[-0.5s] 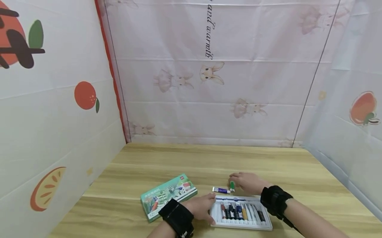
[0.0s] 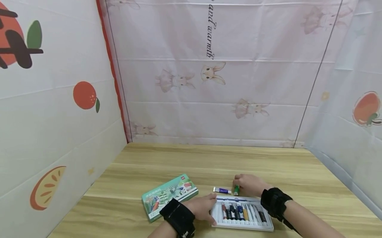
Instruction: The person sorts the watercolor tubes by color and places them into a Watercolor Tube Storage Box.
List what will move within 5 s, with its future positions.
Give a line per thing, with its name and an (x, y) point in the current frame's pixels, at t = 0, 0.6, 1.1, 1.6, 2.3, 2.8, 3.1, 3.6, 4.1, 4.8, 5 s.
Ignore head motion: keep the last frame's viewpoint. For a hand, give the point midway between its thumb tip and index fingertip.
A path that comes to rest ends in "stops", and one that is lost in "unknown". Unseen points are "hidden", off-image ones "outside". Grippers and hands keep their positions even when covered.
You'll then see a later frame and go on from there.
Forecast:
green watercolor tube: (237, 190) (233, 189) (220, 209) (220, 210) stops
right hand: (233, 190) (228, 193) (213, 207) (216, 209) (216, 214) (216, 216) (218, 210) (219, 211) (217, 205) (224, 201) (226, 197)

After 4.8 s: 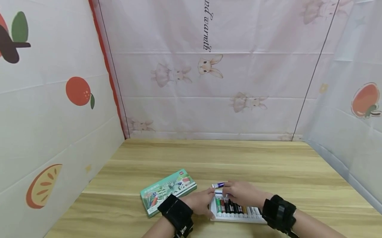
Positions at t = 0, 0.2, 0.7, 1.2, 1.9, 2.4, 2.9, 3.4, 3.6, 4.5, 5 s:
purple watercolor tube: (220, 185) (220, 185) (221, 185) (222, 186) (224, 187) (222, 187) (214, 203) stops
right hand: (222, 196) (224, 192) (221, 187) (221, 186) (221, 189) (216, 190) (210, 205) (212, 204) (213, 198) (211, 192) (210, 194)

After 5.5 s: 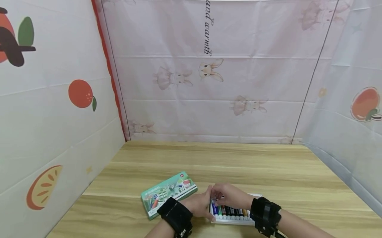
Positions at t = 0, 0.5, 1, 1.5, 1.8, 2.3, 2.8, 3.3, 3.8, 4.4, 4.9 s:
left hand: (212, 201) (212, 202) (212, 201) (212, 202) (215, 205) (216, 208) (217, 208) (216, 208) (218, 211) (221, 211) (220, 213)
right hand: (209, 200) (210, 209) (210, 208) (215, 198) (227, 200) (224, 204) (224, 205) (222, 204) (226, 206) (227, 207) (241, 204)

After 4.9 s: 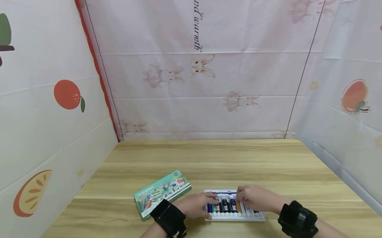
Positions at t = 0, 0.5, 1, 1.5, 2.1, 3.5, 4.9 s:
mint green illustrated box sleeve: (163, 194) (163, 194) (163, 194) (163, 194) (163, 194) (163, 193) (167, 205)
left hand: (214, 211) (221, 213) (224, 213) (223, 214) (223, 216) (172, 190) (153, 208)
right hand: (234, 201) (234, 206) (235, 208) (243, 202) (240, 208) (243, 203) (243, 204)

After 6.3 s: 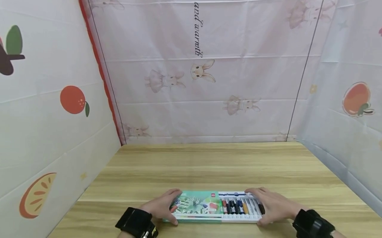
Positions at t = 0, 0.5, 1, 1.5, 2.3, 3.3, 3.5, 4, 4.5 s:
white paint tube tray: (238, 207) (239, 207) (238, 207) (238, 207) (238, 208) (236, 206) (236, 206) (236, 206) (230, 206)
mint green illustrated box sleeve: (194, 207) (198, 207) (198, 207) (198, 206) (201, 206) (206, 206) stops
left hand: (178, 207) (179, 207) (180, 206) (181, 206) (182, 207) (187, 206) (185, 207) (180, 207) unknown
right hand: (247, 206) (248, 207) (236, 216) (236, 213) (249, 214) (247, 213) (248, 208) (252, 210) (245, 210)

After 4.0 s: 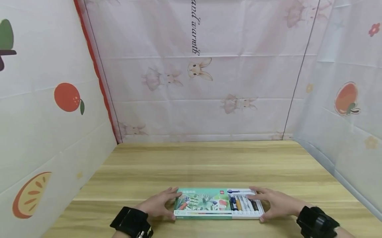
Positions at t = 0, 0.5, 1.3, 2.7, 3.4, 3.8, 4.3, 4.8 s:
white paint tube tray: (233, 204) (227, 203) (225, 204) (216, 204) (213, 204) (210, 204) (207, 204) hidden
right hand: (248, 208) (242, 208) (246, 203) (235, 200) (231, 200) (229, 199) (226, 200) unknown

